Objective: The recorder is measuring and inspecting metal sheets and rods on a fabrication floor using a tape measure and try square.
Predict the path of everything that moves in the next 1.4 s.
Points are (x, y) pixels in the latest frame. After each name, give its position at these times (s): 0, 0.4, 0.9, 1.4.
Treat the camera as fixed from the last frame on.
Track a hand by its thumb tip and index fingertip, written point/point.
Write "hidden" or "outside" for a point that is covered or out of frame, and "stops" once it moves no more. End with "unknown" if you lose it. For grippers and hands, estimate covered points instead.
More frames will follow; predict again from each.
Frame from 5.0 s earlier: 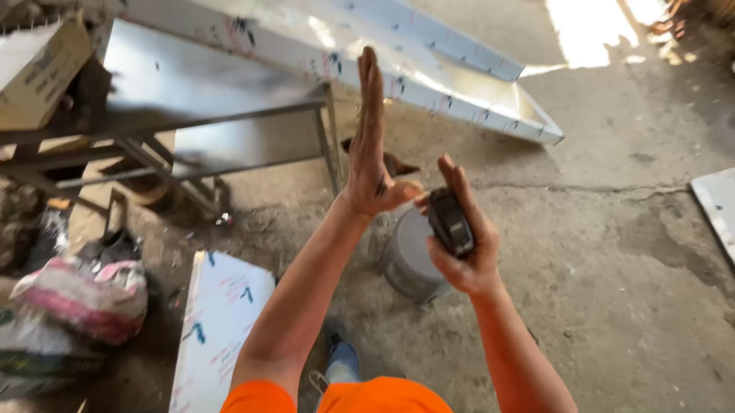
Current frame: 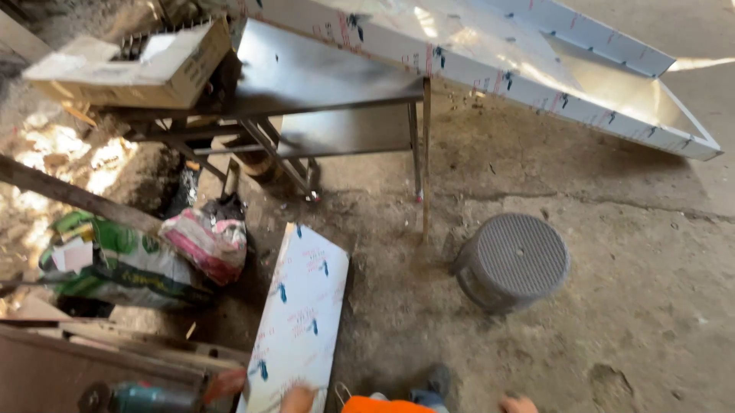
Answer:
left hand: (324, 372)/(316, 381) (305, 341)/(281, 313) (287, 402)/(262, 370) outside
right hand: (488, 387)/(489, 388) outside/(478, 412) outside outside

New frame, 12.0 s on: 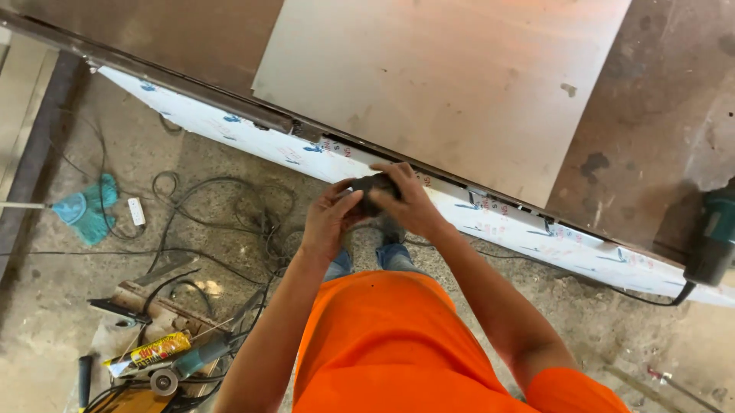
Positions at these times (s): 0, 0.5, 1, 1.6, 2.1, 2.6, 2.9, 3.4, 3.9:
black tape measure: (374, 193) (405, 195) (524, 204) (533, 215) (535, 217) (546, 225) (549, 219) (537, 220) (522, 202)
square steel sheet: (442, 63) (442, 63) (443, 51) (442, 33) (438, 38) (421, 53) (425, 54) (433, 47) (450, 30)
left hand: (356, 194)/(355, 179) (357, 177)/(353, 179) (264, 97)/(257, 101) (251, 86)/(253, 92) (250, 90)/(251, 94) (247, 93)/(247, 98) (247, 89)/(249, 95) (247, 84)/(246, 81) (247, 86)/(250, 89)
right hand: (372, 197)/(373, 165) (397, 206)/(391, 188) (525, 179)/(521, 177) (540, 190)/(534, 189) (556, 197)/(541, 197) (577, 214)/(558, 200) (580, 209)/(561, 194) (559, 201)/(546, 199) (535, 177)/(530, 172)

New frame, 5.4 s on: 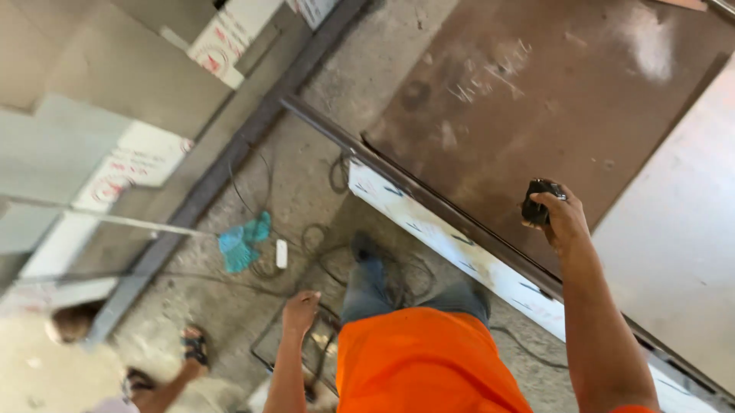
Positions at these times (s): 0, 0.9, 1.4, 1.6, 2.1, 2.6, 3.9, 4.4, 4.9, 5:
black tape measure: (541, 202) (466, 65) (468, 21) (480, 13) (592, 9) (604, 8) stops
small notched metal piece: hidden hidden hidden hidden hidden hidden outside outside (471, 28) (430, 32)
left hand: (316, 297)/(315, 297) (204, 114)/(199, 112) unknown
right hand: (537, 196)/(541, 179) (470, 50)/(475, 59) (469, 9)/(471, 22) (487, 0)/(490, 17) outside/(603, 26) outside outside outside (479, 29)/(478, 33) (439, 35)/(434, 44)

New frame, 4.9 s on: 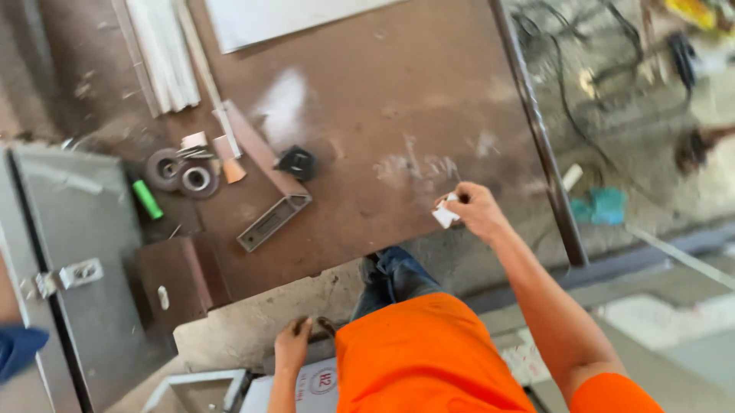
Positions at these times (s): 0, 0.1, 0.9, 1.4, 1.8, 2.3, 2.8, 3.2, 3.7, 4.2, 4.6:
square steel sheet: (287, 17) (287, 17) (287, 17) (287, 17) (287, 17) (287, 17) (287, 17) outside outside outside outside
small notched metal piece: (446, 211) (479, 230) (675, 196) (707, 131) (685, 33) outside outside outside outside outside hidden
left hand: (310, 323)/(306, 322) (319, 309)/(317, 307) (554, 173)/(525, 157) (566, 176)/(523, 158) (557, 176)/(526, 154) (542, 143)/(521, 159) (502, 59)/(502, 81) outside outside outside outside
right hand: (442, 206)/(440, 205) (476, 222)/(478, 220) (661, 188)/(664, 190) (730, 108)/(693, 121) (698, 18)/(674, 25) outside outside outside outside outside outside

